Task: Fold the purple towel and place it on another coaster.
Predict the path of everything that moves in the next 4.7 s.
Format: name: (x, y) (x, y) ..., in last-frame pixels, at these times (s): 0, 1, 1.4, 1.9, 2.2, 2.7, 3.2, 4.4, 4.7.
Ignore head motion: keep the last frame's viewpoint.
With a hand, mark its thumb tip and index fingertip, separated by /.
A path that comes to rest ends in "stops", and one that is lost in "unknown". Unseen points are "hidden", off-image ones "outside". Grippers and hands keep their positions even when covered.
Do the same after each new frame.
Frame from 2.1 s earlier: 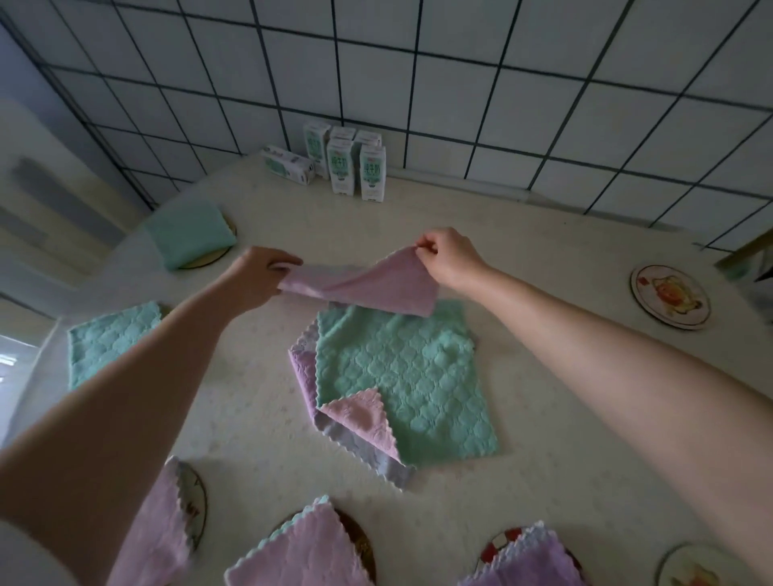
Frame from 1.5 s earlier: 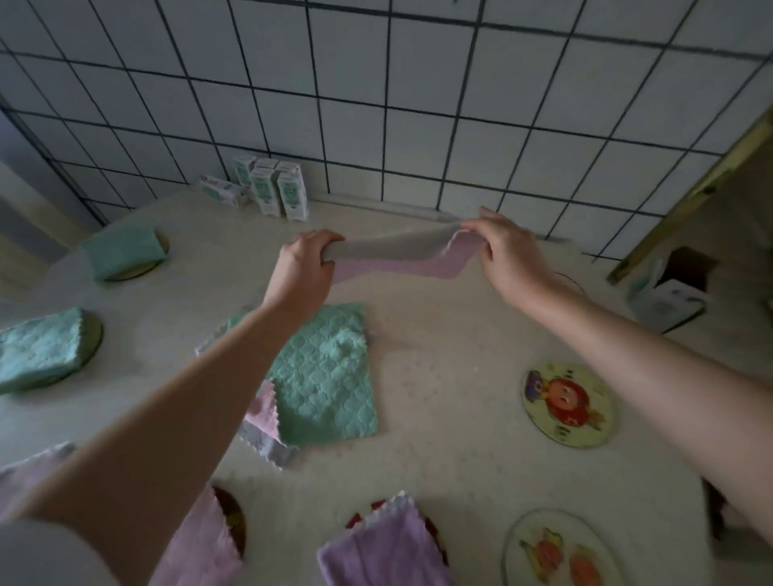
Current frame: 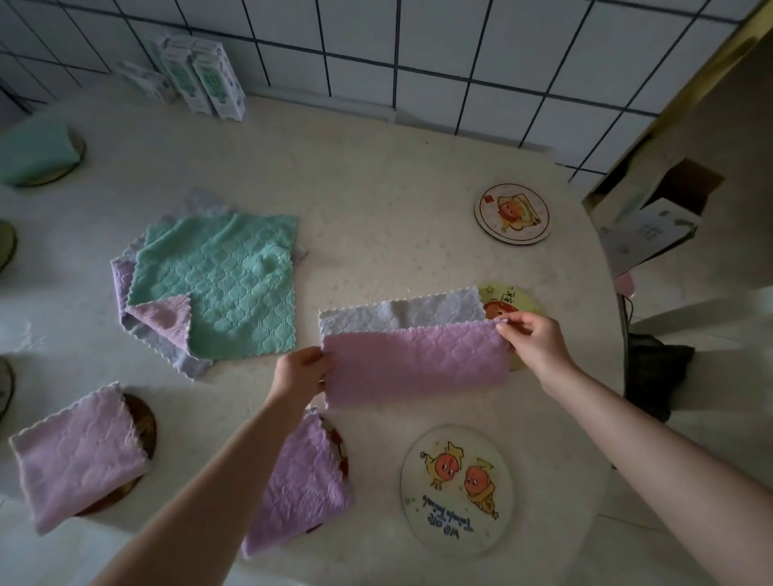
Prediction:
purple and grey towel: (413, 353) (407, 336) (403, 330) (407, 336) (406, 335) (404, 335) (407, 342) (404, 423) (386, 390)
left hand: (330, 363)/(336, 359) (324, 322)/(327, 327) (336, 351)/(332, 329) (402, 416)/(394, 371) (371, 426)/(349, 384) (373, 423)/(347, 383) (388, 403)/(378, 355) (380, 459)/(399, 434) (368, 399)/(372, 420)
right hand: (499, 326)/(497, 322) (474, 286)/(480, 294) (469, 343)/(466, 316) (486, 395)/(447, 358) (512, 396)/(479, 360) (506, 379)/(478, 355) (467, 405)/(457, 396) (477, 430)/(429, 412) (425, 389)/(445, 404)

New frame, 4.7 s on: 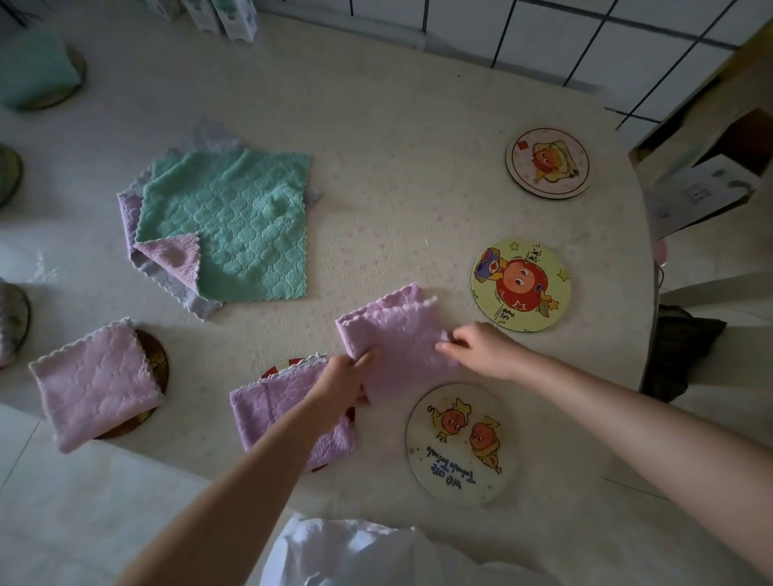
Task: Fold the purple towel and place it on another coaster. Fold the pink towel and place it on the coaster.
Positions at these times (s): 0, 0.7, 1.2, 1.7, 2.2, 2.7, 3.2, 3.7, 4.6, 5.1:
purple and grey towel: (396, 344) (393, 340) (389, 340) (392, 339) (395, 342) (427, 357) (471, 448) (469, 452) (455, 456) (455, 456)
left hand: (377, 352)/(380, 373) (360, 334)/(376, 363) (348, 332)/(346, 342) (375, 360)/(363, 318) (353, 327)/(344, 311) (376, 343)/(370, 333) (418, 425)/(413, 417) (399, 427)/(401, 417) (212, 314)/(230, 299) (194, 279)/(199, 271)
right hand: (437, 346)/(457, 362) (426, 307)/(435, 315) (431, 323)/(436, 298) (416, 355)/(421, 317) (449, 356)/(454, 351) (484, 365)/(486, 364) (528, 459)/(536, 464) (544, 465)/(549, 461) (319, 312)/(306, 296) (267, 299)/(277, 283)

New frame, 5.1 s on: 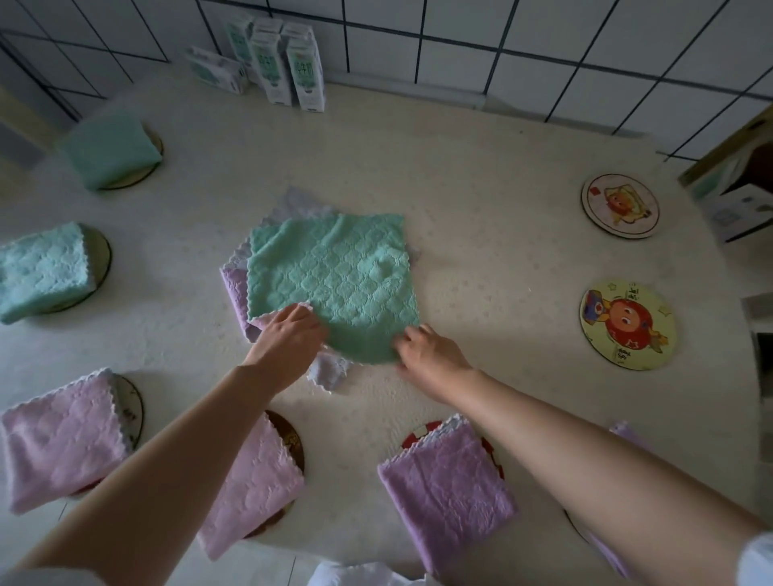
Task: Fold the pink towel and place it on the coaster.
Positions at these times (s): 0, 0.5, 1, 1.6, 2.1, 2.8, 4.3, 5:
pink and green towel: (335, 280) (330, 261) (339, 178) (557, 234) (589, 379) (553, 357) (555, 346) (556, 348)
left hand: (316, 349)/(322, 340) (263, 306)/(265, 289) (231, 164)/(239, 152) (472, 240)/(481, 230) (511, 453)/(524, 445) (474, 334)/(473, 332) (585, 416)/(570, 372) (526, 429)/(497, 387)
right hand: (395, 363)/(399, 345) (413, 280)/(403, 281) (457, 145)/(445, 151) (729, 223)/(706, 216) (704, 441)/(696, 437) (638, 319)/(631, 321) (611, 395)/(581, 368) (655, 403)/(632, 389)

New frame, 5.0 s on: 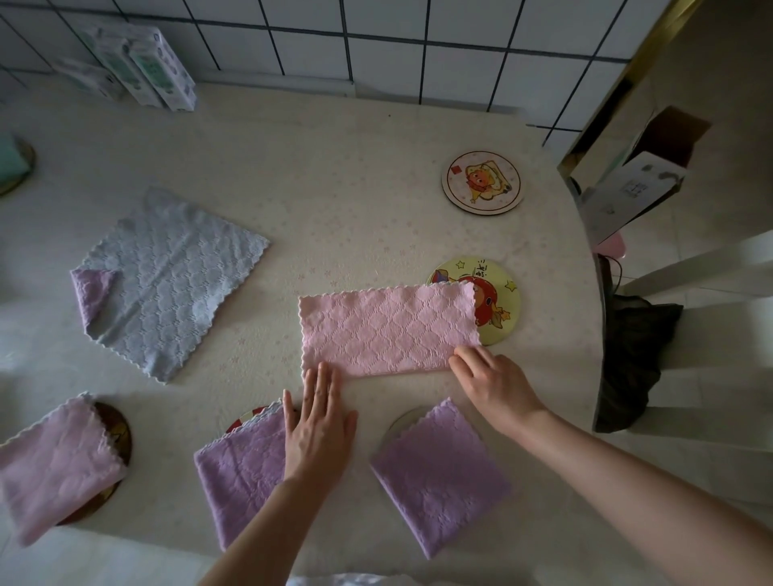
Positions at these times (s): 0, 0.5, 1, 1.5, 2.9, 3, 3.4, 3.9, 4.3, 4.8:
pink and green towel: (389, 330) (386, 337) (372, 375) (363, 398) (306, 350) (304, 348) (296, 344) (280, 340) (298, 344) (342, 362)
left hand: (349, 411)/(330, 372) (345, 390)/(324, 350) (406, 433)/(417, 392) (375, 444)/(391, 406) (300, 352)/(303, 353) (301, 352)/(303, 353) (298, 351)/(302, 353) (290, 352)/(281, 345) (343, 391)/(338, 352) (313, 365)/(309, 348)
right hand: (482, 380)/(462, 367) (481, 374)/(461, 375) (436, 412)/(418, 399) (469, 378)/(411, 378) (352, 313)/(357, 307) (353, 312)/(362, 309) (355, 310)/(362, 309) (360, 297)/(372, 291) (361, 366)/(357, 331) (403, 362)/(412, 342)

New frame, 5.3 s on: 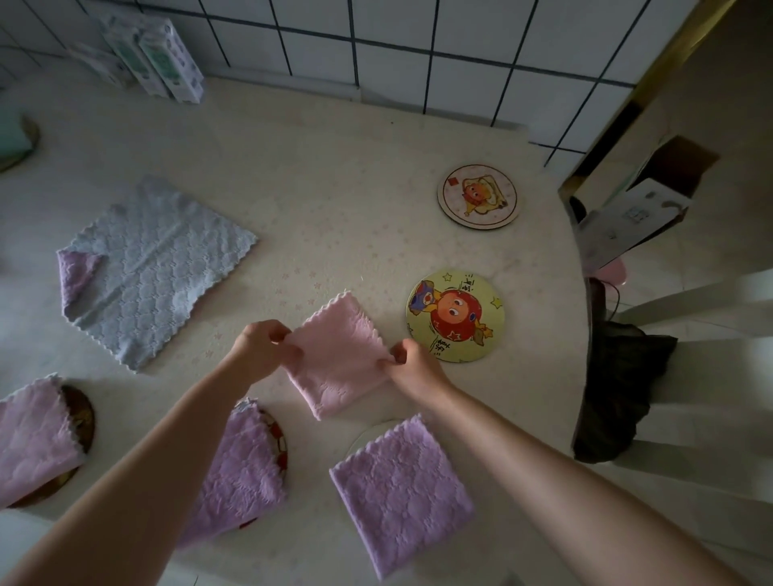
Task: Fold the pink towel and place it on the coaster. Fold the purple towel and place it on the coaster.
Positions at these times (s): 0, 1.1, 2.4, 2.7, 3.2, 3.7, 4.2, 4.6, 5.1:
pink and green towel: (339, 354) (467, 308) (433, 302) stops
purple and grey towel: (152, 271) (152, 271) (152, 271) (180, 270) (231, 229) (276, 192) (300, 224) (320, 307) (305, 306)
left hand: (299, 357)/(294, 343) (410, 303)/(402, 290) (187, 295)/(188, 293) (207, 303)/(218, 291) (168, 287)/(176, 287) (131, 163)/(157, 173) (221, 282)/(237, 257) (249, 390)/(271, 362) (210, 341)/(207, 335)
right hand: (378, 361)/(385, 361) (500, 320)/(507, 318) (259, 278)/(247, 265) (243, 271)/(225, 256) (298, 204)/(271, 199) (341, 97)/(312, 97) (413, 231)/(380, 216) (429, 340)/(401, 328) (397, 295)/(391, 289)

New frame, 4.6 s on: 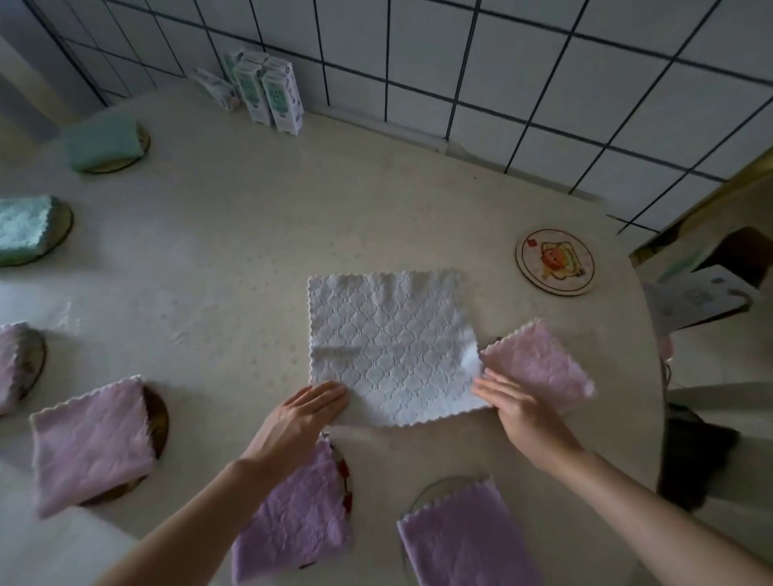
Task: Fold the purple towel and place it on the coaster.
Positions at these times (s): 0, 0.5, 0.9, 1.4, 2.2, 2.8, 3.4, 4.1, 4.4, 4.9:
purple and grey towel: (394, 348) (384, 347) (381, 337) (379, 334) (376, 330) (375, 330) (376, 324) (392, 390) (403, 419) (389, 383)
left hand: (325, 425)/(345, 398) (294, 369)/(296, 364) (300, 319)/(304, 317) (295, 305)/(300, 307) (386, 394)/(382, 354) (346, 396)/(313, 365) (333, 377)/(302, 339) (394, 453)/(412, 416) (383, 460)/(409, 430) (365, 392)/(367, 406)
right hand: (505, 402)/(477, 385) (485, 354)/(481, 348) (459, 301)/(458, 299) (451, 296)/(456, 307) (410, 379)/(406, 347) (457, 376)/(452, 364) (455, 356)/(444, 362) (416, 432)/(413, 427) (484, 429)/(425, 420) (415, 378)/(445, 381)

